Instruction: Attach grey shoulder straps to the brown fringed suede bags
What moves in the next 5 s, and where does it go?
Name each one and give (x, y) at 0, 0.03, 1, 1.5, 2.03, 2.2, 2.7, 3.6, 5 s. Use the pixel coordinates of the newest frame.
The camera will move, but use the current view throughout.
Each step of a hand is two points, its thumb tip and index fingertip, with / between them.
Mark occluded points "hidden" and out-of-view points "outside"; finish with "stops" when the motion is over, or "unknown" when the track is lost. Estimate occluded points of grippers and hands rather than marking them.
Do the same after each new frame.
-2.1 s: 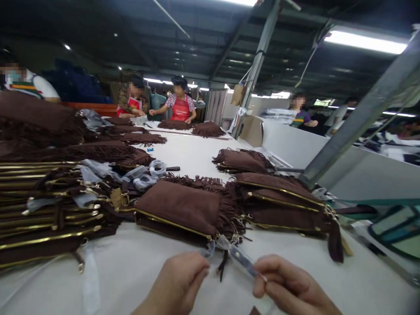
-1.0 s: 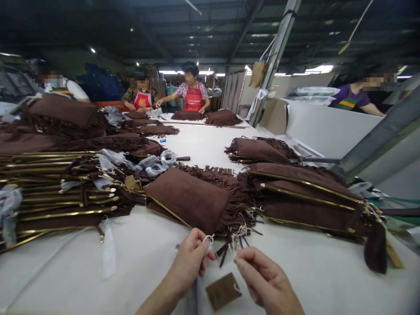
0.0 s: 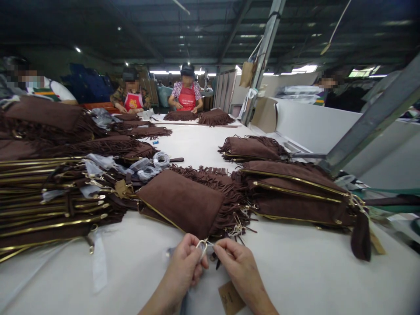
brown cardboard hang tag: (232, 297) (232, 297) (231, 290) (229, 294) (228, 294) (227, 294) (226, 282) (216, 256) hidden
grey wrapped shoulder strap: (184, 299) (185, 299) (192, 271) (190, 275) (189, 278) (189, 278) (192, 269) (194, 266) (192, 248)
left hand: (206, 245)/(199, 248) (206, 245)/(199, 249) (197, 225)/(202, 232) (198, 236)/(208, 240) (199, 240)/(207, 245) (201, 241)/(205, 249) (196, 222)/(198, 234) (207, 232)/(206, 236) (181, 227)/(192, 222)
right hand: (215, 246)/(214, 257) (214, 245)/(213, 256) (218, 246)/(217, 255) (214, 246)/(210, 251) (211, 244)/(206, 251) (211, 245)/(206, 252) (215, 244)/(211, 241) (210, 223)/(214, 234) (212, 241)/(213, 217)

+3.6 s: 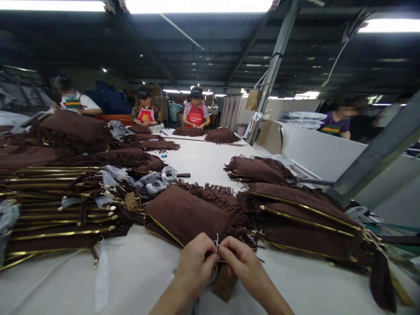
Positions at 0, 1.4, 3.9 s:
brown fringed suede bag: (192, 217) (191, 216) (255, 160)
grey wrapped shoulder strap: (200, 293) (199, 272) hidden
left hand: (215, 255)/(214, 260) (190, 247)/(201, 243) (185, 221)/(190, 208)
right hand: (218, 246)/(222, 258) (219, 266)/(220, 239) (258, 168)/(256, 170)

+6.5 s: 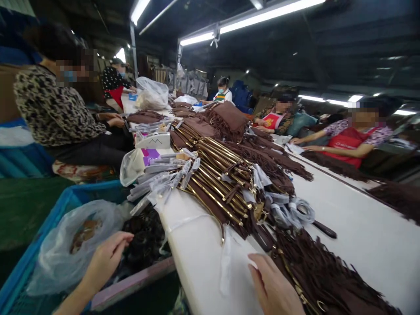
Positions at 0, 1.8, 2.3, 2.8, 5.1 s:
brown fringed suede bag: (331, 282) outside outside outside outside
left hand: (129, 239)/(134, 239) outside outside outside unknown

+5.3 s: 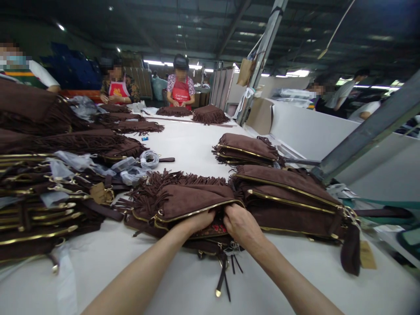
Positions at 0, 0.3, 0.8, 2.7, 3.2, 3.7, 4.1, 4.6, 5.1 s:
brown fringed suede bag: (196, 204) (191, 205) (191, 207) (176, 189) (176, 189) (194, 208) (196, 211) (198, 208) (202, 205)
coiled grey shoulder strap: (149, 160) (149, 160) (149, 160) (149, 160) (149, 153) (158, 206) (153, 207) (153, 198) (143, 208)
left hand: (216, 208)/(222, 200) (215, 209)/(221, 202) (207, 203)/(211, 204) (173, 187)/(176, 194) (151, 154)/(150, 155) (155, 215)/(154, 209) (124, 216)/(143, 220) (134, 215)/(139, 219) (190, 192)/(194, 193)
right hand: (227, 214)/(222, 214) (223, 212)/(216, 212) (218, 223)/(212, 212) unknown

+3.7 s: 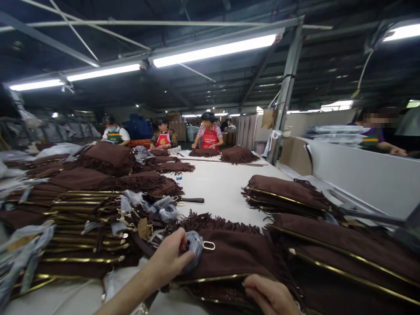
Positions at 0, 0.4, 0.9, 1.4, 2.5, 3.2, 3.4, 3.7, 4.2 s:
coiled grey shoulder strap: (190, 249) (186, 250) (185, 239) (178, 249) (191, 254) (197, 257) stops
left hand: (188, 258)/(188, 252) (165, 253)/(179, 261) (170, 255)/(174, 260) (222, 239)/(226, 241) (243, 255)/(245, 268) (272, 297)/(271, 314) (263, 287)/(264, 303) (264, 293)/(265, 308) (258, 278)/(261, 273)
right hand: (245, 287)/(245, 295) (248, 290)/(247, 300) (245, 286)/(246, 297) (250, 280)/(250, 292) (253, 275)/(246, 271) (268, 282)/(260, 254) (281, 276)/(277, 264) (270, 274)/(264, 274) (267, 277)/(260, 279)

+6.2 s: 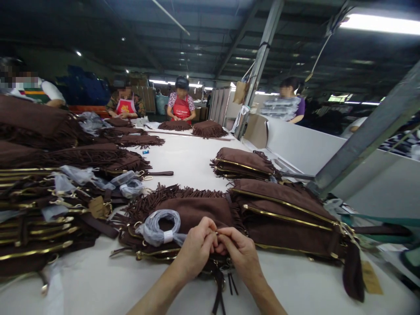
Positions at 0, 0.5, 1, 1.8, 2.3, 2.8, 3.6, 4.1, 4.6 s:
left hand: (214, 236)/(216, 236) (212, 237)/(213, 237) (212, 235)/(214, 242) (212, 235)/(214, 242) (212, 234)/(214, 241) (211, 235)/(213, 241) (211, 233)/(214, 241) (211, 236)/(214, 242) (174, 238)/(183, 239)
right hand: (219, 234)/(215, 237) (218, 238)/(214, 240) (220, 235)/(218, 238) (217, 236)/(217, 242) (219, 234)/(217, 238) (218, 235)/(216, 240) (219, 233)/(218, 236) (217, 235)/(216, 239) (199, 250)/(191, 239)

